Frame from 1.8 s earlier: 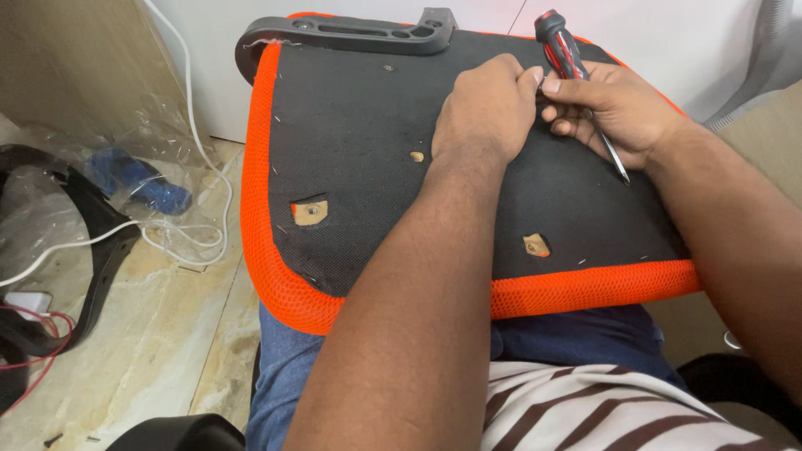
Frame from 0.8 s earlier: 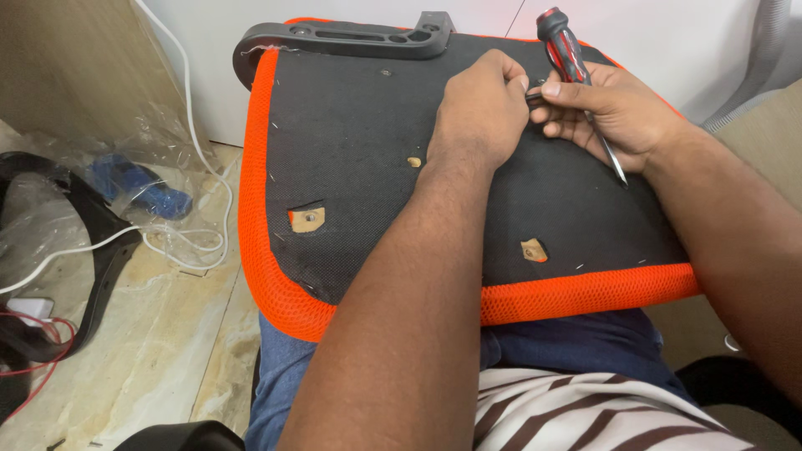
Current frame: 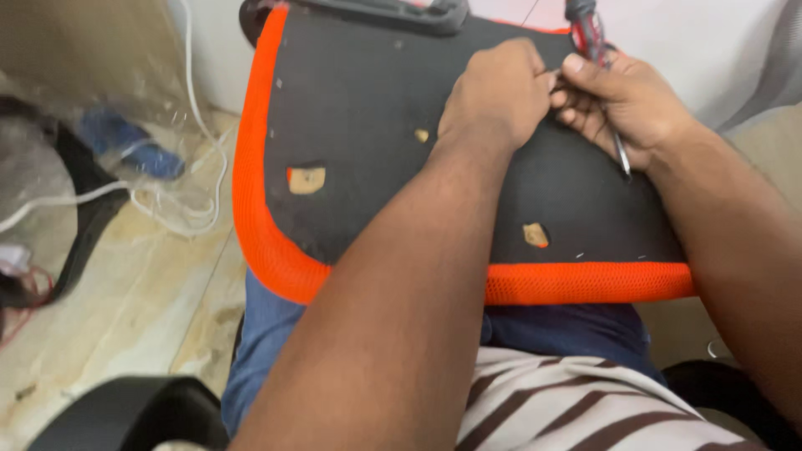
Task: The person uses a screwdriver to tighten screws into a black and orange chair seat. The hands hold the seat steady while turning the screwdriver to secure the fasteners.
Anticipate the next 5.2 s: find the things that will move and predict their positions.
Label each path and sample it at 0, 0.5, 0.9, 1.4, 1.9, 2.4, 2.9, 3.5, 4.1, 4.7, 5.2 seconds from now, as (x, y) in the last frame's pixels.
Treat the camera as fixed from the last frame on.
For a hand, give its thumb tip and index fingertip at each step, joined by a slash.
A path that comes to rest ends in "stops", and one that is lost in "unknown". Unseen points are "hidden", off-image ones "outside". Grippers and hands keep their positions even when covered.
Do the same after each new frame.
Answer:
left hand: (549, 79)/(536, 84) (550, 81)/(537, 85) (550, 86)/(536, 78) (545, 82)/(528, 74) (565, 90)/(545, 90) (567, 82)/(551, 89) (565, 69)/(558, 42) (559, 79)/(543, 80) (563, 98)/(549, 94) (571, 93)/(544, 87) (557, 82)/(532, 102)
right hand: (576, 59)/(566, 66) (578, 50)/(567, 65) (578, 49)/(563, 65) (572, 62)/(564, 71) (572, 70)/(564, 83) (578, 69)/(567, 83) (574, 84)/(567, 83) (572, 77)/(573, 68) (569, 77)/(566, 79) (569, 78)/(571, 77) (574, 78)/(572, 70)

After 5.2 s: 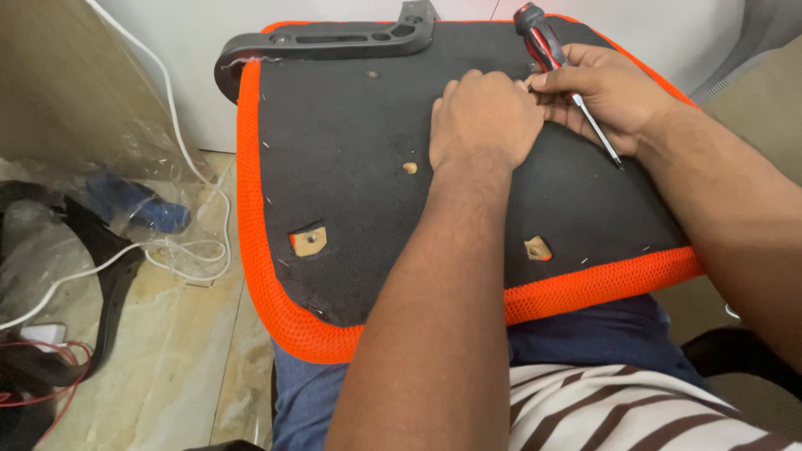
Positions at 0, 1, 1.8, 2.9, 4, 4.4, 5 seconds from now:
red and black screwdriver: (566, 83) (561, 77) (556, 86) (556, 95) (576, 93) (567, 96) (595, 25)
left hand: (523, 85)/(503, 106) (532, 77)/(499, 99) (514, 73)/(492, 106) (519, 76)/(499, 110) (500, 107)/(496, 83) (523, 97)/(499, 74) (534, 112)/(506, 75)
right hand: (540, 76)/(536, 68) (534, 70)/(531, 59) (533, 74)/(527, 70) (518, 94)/(514, 60) (539, 86)/(538, 62) (534, 94)/(519, 75) (594, 1)/(600, 1)

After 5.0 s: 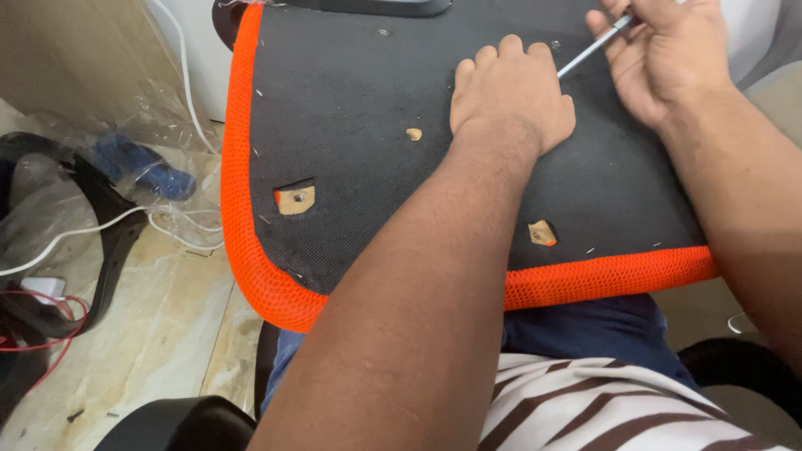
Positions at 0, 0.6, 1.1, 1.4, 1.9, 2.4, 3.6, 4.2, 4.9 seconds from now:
red and black screwdriver: (633, 15) (604, 26) (570, 27) (621, 7) outside outside outside outside outside
dark metal screw: hidden hidden (569, 77) (586, 46) (564, 42) (585, 32) (582, 45) (577, 51) (575, 46)
left hand: (558, 102)/(532, 62) (537, 95)/(530, 68) (550, 91)/(534, 72) (543, 97)/(533, 70) (540, 96)/(531, 72) (561, 89)/(549, 73) (555, 97)/(545, 79) stops
right hand: outside (620, 7)/(598, 21) (566, 47)/(559, 41) (601, 6)/(583, 13) (583, 4)/outside outside (594, 10)/(600, 4) (594, 17)/(595, 14) (583, 19)/(586, 13)

